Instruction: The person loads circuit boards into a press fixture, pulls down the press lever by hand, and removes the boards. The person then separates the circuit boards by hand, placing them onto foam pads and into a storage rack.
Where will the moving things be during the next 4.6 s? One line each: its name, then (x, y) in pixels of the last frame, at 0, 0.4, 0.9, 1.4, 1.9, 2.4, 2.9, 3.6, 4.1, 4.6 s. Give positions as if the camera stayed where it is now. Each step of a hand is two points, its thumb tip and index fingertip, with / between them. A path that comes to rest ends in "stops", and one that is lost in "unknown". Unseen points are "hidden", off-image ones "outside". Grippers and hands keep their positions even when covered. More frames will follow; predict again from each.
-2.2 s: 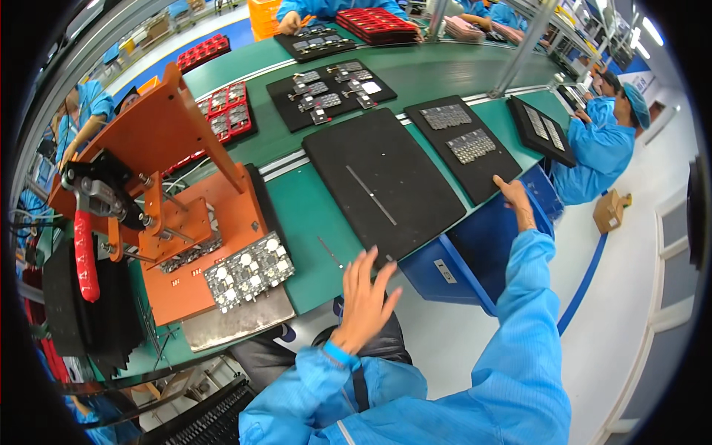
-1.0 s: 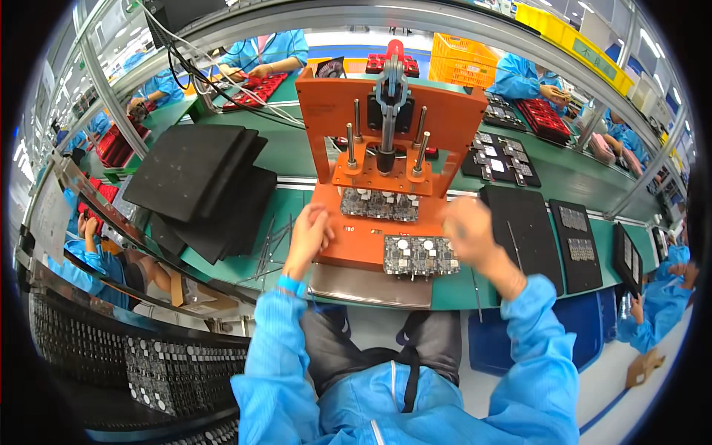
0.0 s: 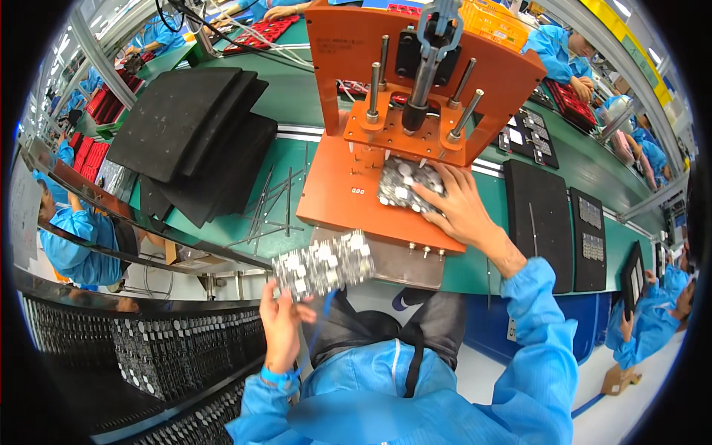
circuit board panel: (324, 265) (357, 307) (378, 306) (375, 323) (334, 290) (345, 249) (341, 259) (359, 255) (484, 309) (563, 190)
circuit board panel: (412, 186) (388, 164) (396, 176) stops
red-handled press lever: outside outside outside outside (436, 107) stops
left hand: (288, 288)/(286, 276) (318, 326)/(317, 316) (337, 319)/(343, 315) (333, 316)/(341, 317) (327, 270)/(322, 256) (301, 242)/(299, 233) (311, 245)/(300, 245) (347, 297)/(332, 277) (458, 315)/(456, 311) (479, 266)/(466, 240)
right hand: (428, 214)/(417, 184) (401, 184)/(388, 157) (376, 241)/(354, 222) outside (352, 279)/(345, 255) (375, 264)/(385, 254) (375, 267)/(384, 266) (398, 286)/(399, 276) (472, 334)/(474, 319) (573, 211)/(573, 202)

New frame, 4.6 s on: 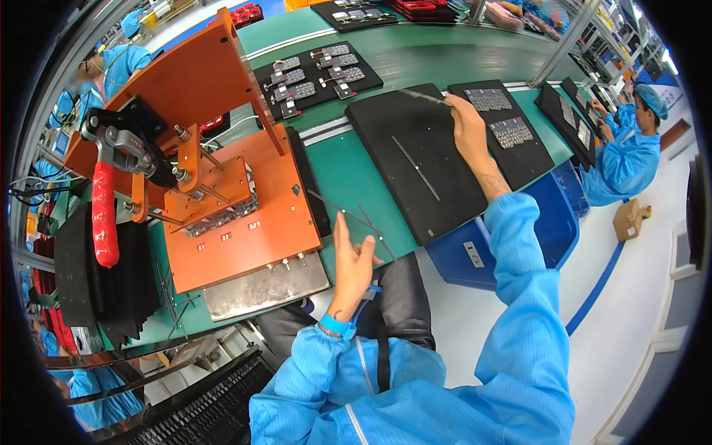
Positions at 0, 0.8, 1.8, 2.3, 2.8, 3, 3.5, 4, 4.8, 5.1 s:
circuit board panel: (425, 99) (413, 116) stops
circuit board panel: (222, 215) (222, 215) (222, 215) (222, 215) (222, 215) (222, 215) (222, 215) (222, 215) (224, 201) (205, 222)
circuit board panel: hidden hidden outside (217, 383) (277, 348) (263, 279) (262, 247) stops
circuit board panel: hidden hidden outside (218, 416) (217, 380) (243, 344) (285, 366) (289, 353) (270, 250) (287, 195)
red-handled press lever: (105, 214) (105, 214) (105, 214) (105, 214) (105, 214) (105, 214) (105, 214) (106, 48) hidden hidden
thin board edge strip: (416, 168) (374, 186) (359, 193) (351, 197) stops
thin board edge strip: (343, 211) (376, 209) stops
left hand: (369, 236)/(344, 215) (388, 225)/(380, 199) (264, 418)/(263, 413) (253, 426)/(233, 416) (195, 366)/(210, 332) (224, 310)/(253, 306) (284, 353)/(293, 347) (290, 363)/(283, 344) (186, 220)/(190, 215) (187, 259)/(182, 246)
right hand: (455, 113)/(449, 102) (397, 177)/(403, 177) outside (271, 406)/(240, 406) (284, 316)/(282, 316) (252, 238)/(274, 242) (235, 216)/(231, 201) (84, 42)/(91, 31) (317, 270)/(289, 226) (330, 208)/(304, 169)

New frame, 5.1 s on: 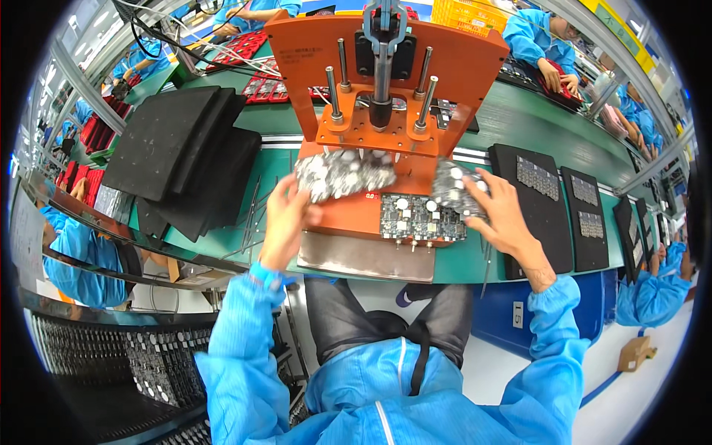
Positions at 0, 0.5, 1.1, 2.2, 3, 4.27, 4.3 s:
circuit board panel: (346, 174) (350, 302) (361, 305) (325, 345) (321, 248) (323, 249) (324, 258)
circuit board panel: (458, 189) (360, 165) (360, 164) (374, 174) stops
red-handled press lever: hidden hidden hidden (383, 18) (368, 100) stops
left hand: (306, 196)/(299, 182) (317, 322)/(308, 309) (331, 325)/(322, 310) (309, 326)/(315, 325) (288, 252)/(283, 236) (295, 247)/(290, 254) (294, 251)/(289, 256)
right hand: (467, 217)/(465, 177) (371, 185)/(359, 156) (372, 181)/(357, 151) (369, 20)/(365, 17) (360, 260)/(364, 257) stops

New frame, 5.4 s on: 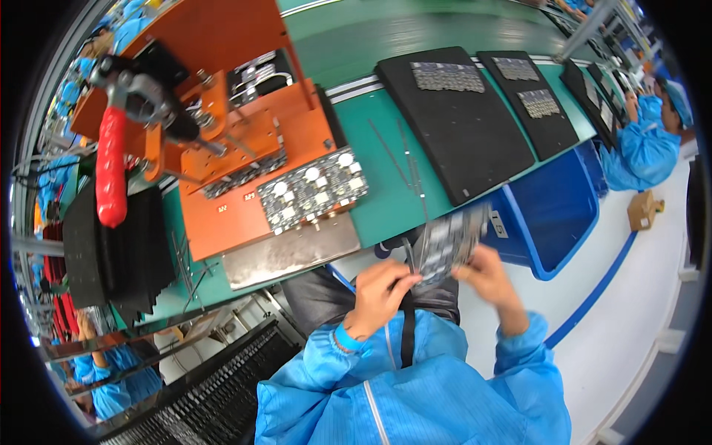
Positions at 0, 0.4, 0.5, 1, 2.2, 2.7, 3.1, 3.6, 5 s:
circuit board panel: (449, 245) (475, 123) (471, 124) (544, 106) stops
circuit board panel: (313, 190) (313, 190) (313, 190) (313, 190) (313, 190) (313, 190) (312, 194) (331, 172) (245, 160)
circuit board panel: (245, 176) (245, 176) (245, 176) (245, 176) (245, 176) (245, 176) (246, 163) (214, 191) (285, 298)
red-handled press lever: (111, 167) (111, 167) (111, 167) (111, 167) (111, 167) outside hidden hidden hidden
black foam pad: (456, 120) (456, 120) (456, 120) (467, 118) (523, 101) stops
thin board edge strip: (412, 258) (401, 153) (401, 153) (401, 153) hidden hidden hidden hidden hidden
left hand: (415, 270)/(410, 265) (424, 198)/(394, 169) (433, 207)/(407, 172) (480, 210)/(462, 169) (360, 299)/(358, 288) (316, 301)/(316, 294) (215, 182)/(215, 175) (201, 217)/(194, 206) (268, 322)/(256, 310)
right hand: (455, 262)/(451, 250) (507, 136)/(498, 119) (508, 143)/(500, 124) (525, 156)/(522, 147) (323, 195)/(294, 189) outside (325, 193)/(304, 165) (347, 212)/(319, 174) (257, 176)/(241, 155)

